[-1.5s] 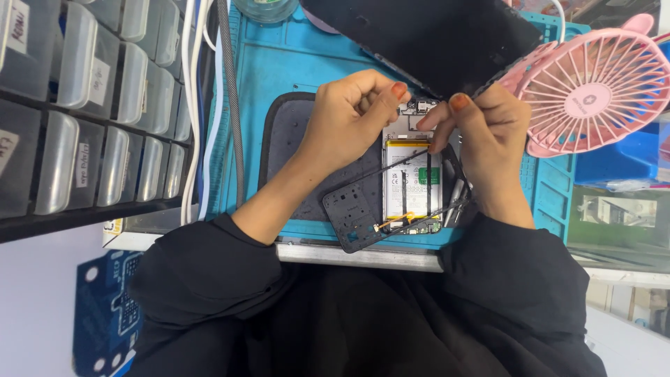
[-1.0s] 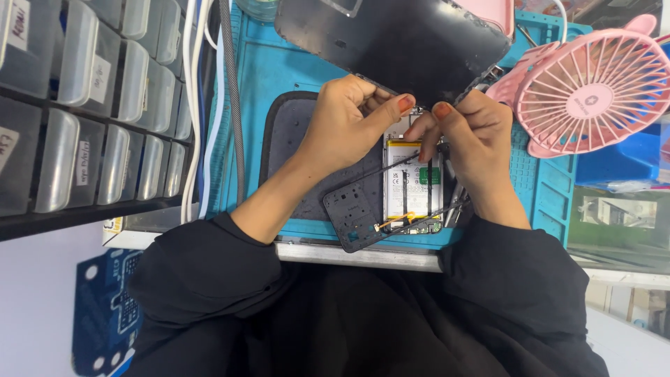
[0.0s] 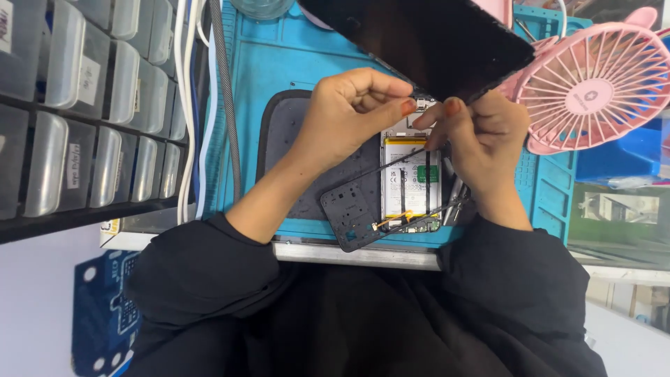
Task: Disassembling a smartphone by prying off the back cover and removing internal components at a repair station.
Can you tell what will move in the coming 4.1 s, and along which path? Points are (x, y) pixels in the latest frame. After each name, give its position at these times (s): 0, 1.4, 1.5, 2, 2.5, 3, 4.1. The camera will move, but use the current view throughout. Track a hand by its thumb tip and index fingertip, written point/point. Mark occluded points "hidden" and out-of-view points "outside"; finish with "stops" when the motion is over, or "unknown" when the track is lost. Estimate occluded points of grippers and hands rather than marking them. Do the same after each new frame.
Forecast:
black phone back cover: (419, 40) (382, 46) (383, 44) (493, 26) (517, 42) (517, 58) hidden
black plastic phone midframe: (387, 197) (387, 197) (387, 197) (387, 197) (387, 197) (379, 189) (275, 120)
left hand: (412, 106)/(408, 94) (383, 89)/(379, 99) (380, 89)/(378, 98) (308, 47)/(312, 74) (394, 117)/(408, 125) (395, 157)/(405, 160) (337, 135)/(354, 142)
right hand: (452, 99)/(445, 131) (431, 109)/(406, 120) (430, 105)/(408, 120) (499, 78)/(501, 105) (528, 69)/(514, 83) (532, 66)/(527, 77) (545, 67)/(491, 92)

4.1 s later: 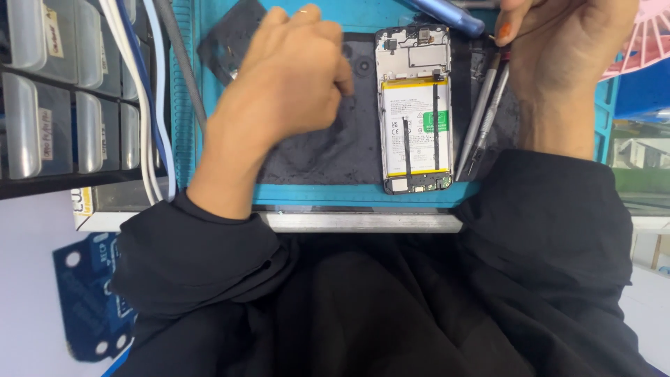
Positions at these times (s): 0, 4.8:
black plastic phone midframe: (246, 68) (261, 71)
left hand: (323, 83)/(344, 91) (429, 139)/(413, 102)

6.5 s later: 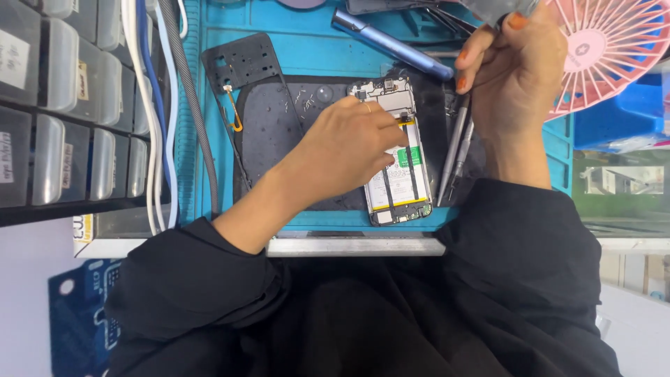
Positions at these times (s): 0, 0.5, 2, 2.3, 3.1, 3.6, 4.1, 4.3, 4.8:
black phone back cover: (497, 8) outside (346, 21) outside outside outside outside outside outside
left hand: (392, 161)/(398, 147) (391, 111)/(391, 39) (390, 87)/(380, 72) (383, 31)/(378, 13) outside (381, 29)/outside (385, 30)/outside (387, 34)/outside (386, 49)/outside
right hand: (510, 21)/(496, 31) (497, 28)/(487, 43) (424, 56)/(419, 60) (430, 43)/(418, 60) (436, 1)/(429, 2) (430, 20)/(434, 20) (455, 4)/(443, 6) outside (444, 26)/(444, 29)

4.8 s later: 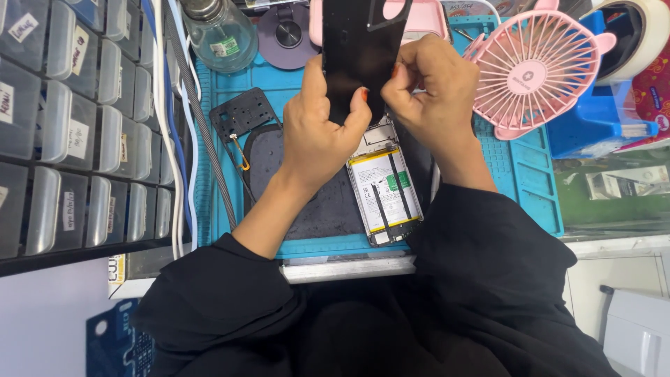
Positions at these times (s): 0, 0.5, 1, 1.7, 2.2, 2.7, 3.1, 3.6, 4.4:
black phone back cover: (362, 50) (349, 62) (332, 63) (315, 53) (309, 53) (386, 34) (398, 30) (379, 38) (359, 43)
left hand: (359, 95)/(339, 59) (354, 85)/(340, 59) (340, 81)/(323, 53) (310, 71)/(300, 28) (303, 63)/(279, 18) (300, 71)/(308, 50) (340, 71)/(347, 60) (331, 72)/(336, 76) (316, 81)/(307, 91)
right hand: (405, 72)/(404, 74) (400, 67)/(407, 78) (401, 80)/(404, 81) (424, 60)/(409, 60) (415, 57)/(412, 19) (394, 53)/(408, 58) (408, 44)/(418, 48) (390, 58)/(406, 62) (365, 79)/(372, 70)

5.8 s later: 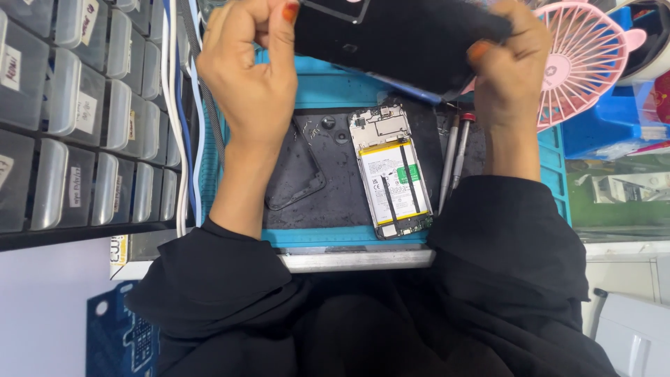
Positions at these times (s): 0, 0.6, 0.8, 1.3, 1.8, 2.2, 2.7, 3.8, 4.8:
black phone back cover: (398, 40) (428, 30) (430, 31) (419, 35) (407, 38) (412, 35) (418, 41) (442, 35) (391, 54)
left hand: (284, 5)/(287, 33) (292, 28)/(290, 42) (297, 16)/(304, 49) (316, 37)/(316, 53) (313, 44)/(304, 64) (316, 51)/(309, 61) (316, 69)/(304, 71) (326, 34)/(329, 38) (310, 73)/(297, 72)
right hand: (473, 48)/(478, 49) outside/(528, 8) outside/(528, 8) outside/(516, 5) (505, 10)/outside (499, 18)/(489, 10) (437, 39)/(466, 38) (460, 32)/outside (401, 66)/(418, 66)

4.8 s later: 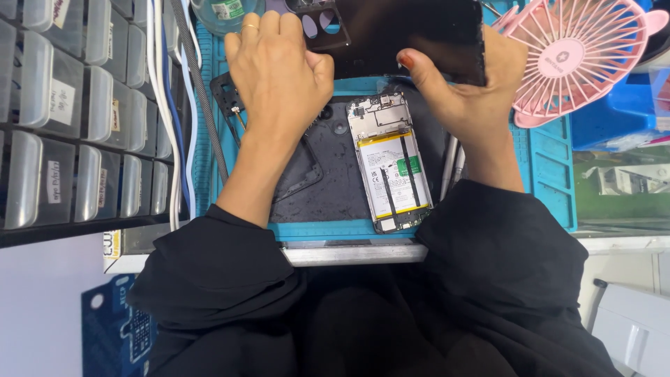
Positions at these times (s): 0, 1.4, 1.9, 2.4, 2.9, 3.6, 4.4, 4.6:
black phone back cover: (393, 37) hidden (469, 30) (461, 31) (463, 33) (464, 34) (463, 38) (458, 38)
left hand: (306, 58)/(292, 56) (306, 41)/(319, 23) (349, 118)/(343, 131) (352, 107)/(346, 102) (297, 71)/(288, 56) (398, 113)/(393, 115) (376, 78)/(365, 82) (332, 54)/(315, 76)

